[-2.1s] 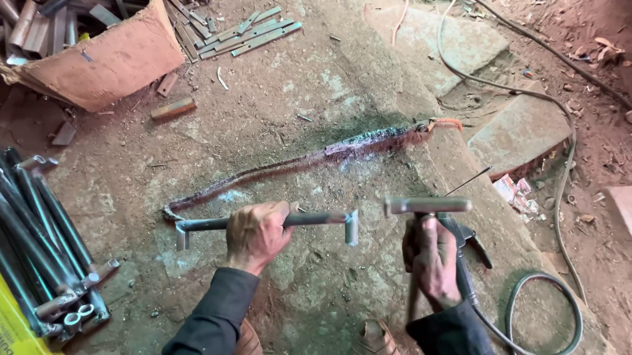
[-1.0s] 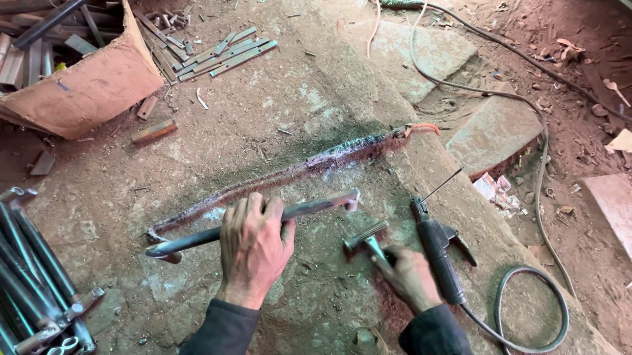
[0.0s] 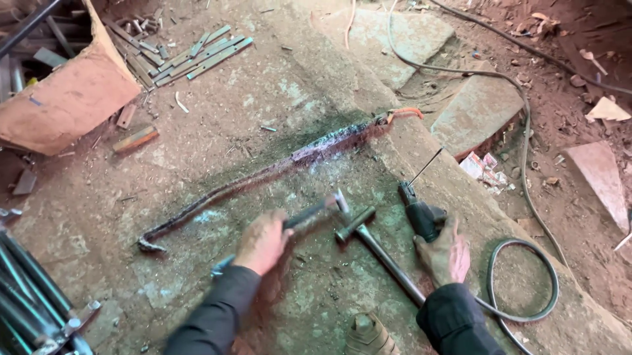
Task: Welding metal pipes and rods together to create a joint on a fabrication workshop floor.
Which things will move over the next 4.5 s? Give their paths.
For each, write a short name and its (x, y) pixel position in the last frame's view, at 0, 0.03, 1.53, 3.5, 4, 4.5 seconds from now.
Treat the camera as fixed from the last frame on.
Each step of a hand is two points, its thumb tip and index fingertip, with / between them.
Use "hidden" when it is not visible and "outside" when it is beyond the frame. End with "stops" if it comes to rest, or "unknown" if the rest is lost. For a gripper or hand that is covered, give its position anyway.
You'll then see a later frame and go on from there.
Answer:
steel pipe with short end sleeves: (278, 232) (275, 224) (262, 139) (238, 143) (217, 144) (215, 156)
metal hammer: (381, 254) (381, 254) (381, 254) (381, 254) (379, 248) (377, 242)
black welding electrode holder with rod: (427, 223) (428, 220) (422, 246) (307, 292) stops
left hand: (289, 227)/(281, 219) (287, 223)/(279, 217) (244, 130)/(260, 137) (226, 139)/(240, 136) (207, 144)/(230, 134) (207, 142)/(221, 139)
right hand: (416, 239)/(440, 221) (416, 239)/(441, 222) (460, 250)/(473, 232) unknown

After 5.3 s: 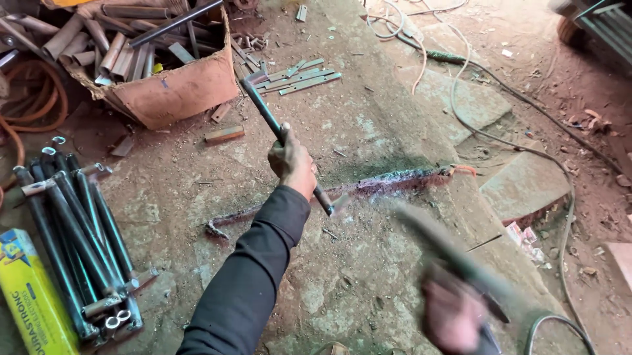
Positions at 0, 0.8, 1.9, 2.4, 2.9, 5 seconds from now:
steel pipe with short end sleeves: (286, 144) (301, 133) (314, 167) (317, 170) (310, 174) (313, 166)
metal hammer: (449, 271) (389, 248) hidden hidden hidden hidden
left hand: (286, 126)/(299, 146) (293, 123)/(299, 150) (305, 154)/(318, 170) (306, 154)/(319, 173) (304, 153)/(314, 165) (301, 155)/(321, 167)
right hand: (425, 267)/(406, 263) (392, 276)/(389, 274) unknown

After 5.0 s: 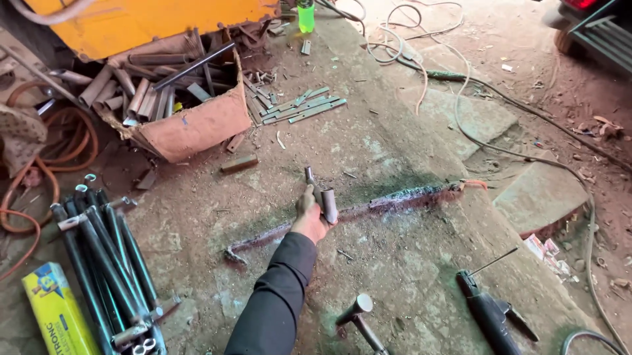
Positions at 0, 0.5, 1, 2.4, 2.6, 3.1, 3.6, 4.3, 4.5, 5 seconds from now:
steel pipe with short end sleeves: (319, 195) (321, 199) (332, 210) (351, 231) stops
black welding electrode holder with rod: (487, 312) (487, 312) (487, 312) (461, 239) (446, 225) (448, 225) (443, 224) (445, 229) (448, 233) (444, 225)
left hand: (307, 186)/(327, 196) (307, 187)/(324, 198) (320, 191)/(332, 206) (362, 226)/(355, 224) (361, 226)/(356, 224) (360, 228)/(356, 225) (361, 222)/(357, 218) (361, 225)/(355, 222) stops

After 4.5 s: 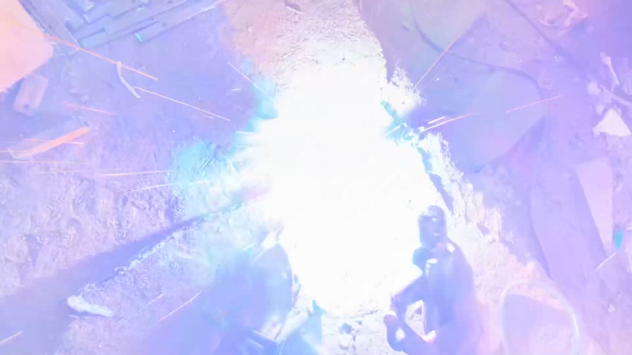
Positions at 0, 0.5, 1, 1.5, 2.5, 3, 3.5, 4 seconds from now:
right hand: (390, 316)/(441, 246) (391, 311)/(448, 237) (394, 313)/(453, 241) (390, 319)/(443, 245) (394, 320)/(445, 244) (398, 316)/(454, 247) (391, 317)/(442, 246) (401, 316)/(457, 251)

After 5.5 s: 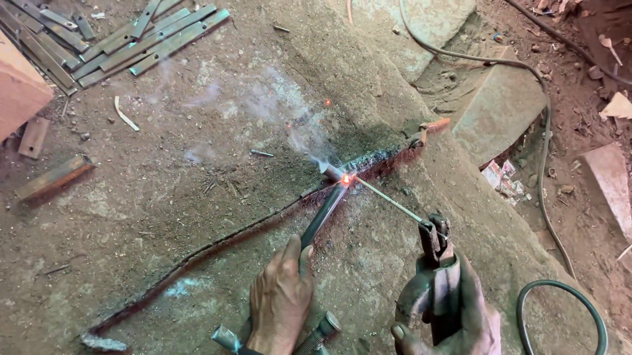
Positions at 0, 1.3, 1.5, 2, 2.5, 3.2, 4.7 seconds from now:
steel pipe with short end sleeves: (290, 259) (292, 259) (292, 260) (293, 258) (293, 259) (291, 259) (237, 209)
black welding electrode holder with rod: (443, 283) (437, 279) (434, 280) (452, 283) (435, 277) (472, 290) (439, 278)
left hand: (305, 254)/(292, 237) (306, 254)/(295, 237) (306, 253)/(295, 235) (307, 253)/(294, 238) (306, 252)/(294, 238) (305, 253)/(294, 236) (237, 202)/(244, 208)
right hand: (402, 318)/(453, 248) (397, 320)/(452, 244) (396, 321)/(446, 244) (404, 321)/(457, 250) (394, 318)/(448, 242) (410, 319)/(484, 248) (404, 320)/(454, 247)

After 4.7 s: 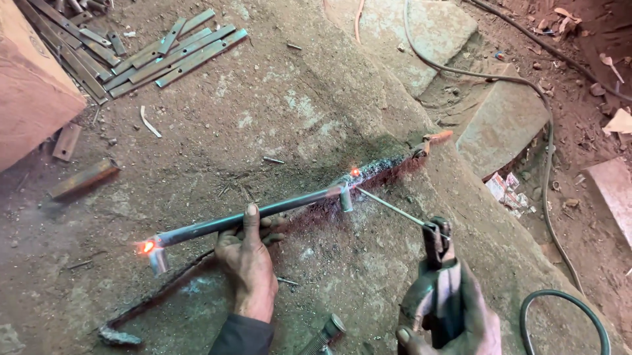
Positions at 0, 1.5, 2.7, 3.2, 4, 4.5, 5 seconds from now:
black welding electrode holder with rod: (445, 286) (440, 282) (436, 276) (440, 279) (436, 276) (435, 276) (441, 277)
right hand: (411, 326)/(460, 256) (393, 322)/(440, 246) (398, 318)/(446, 244) (401, 318)/(438, 247) stops

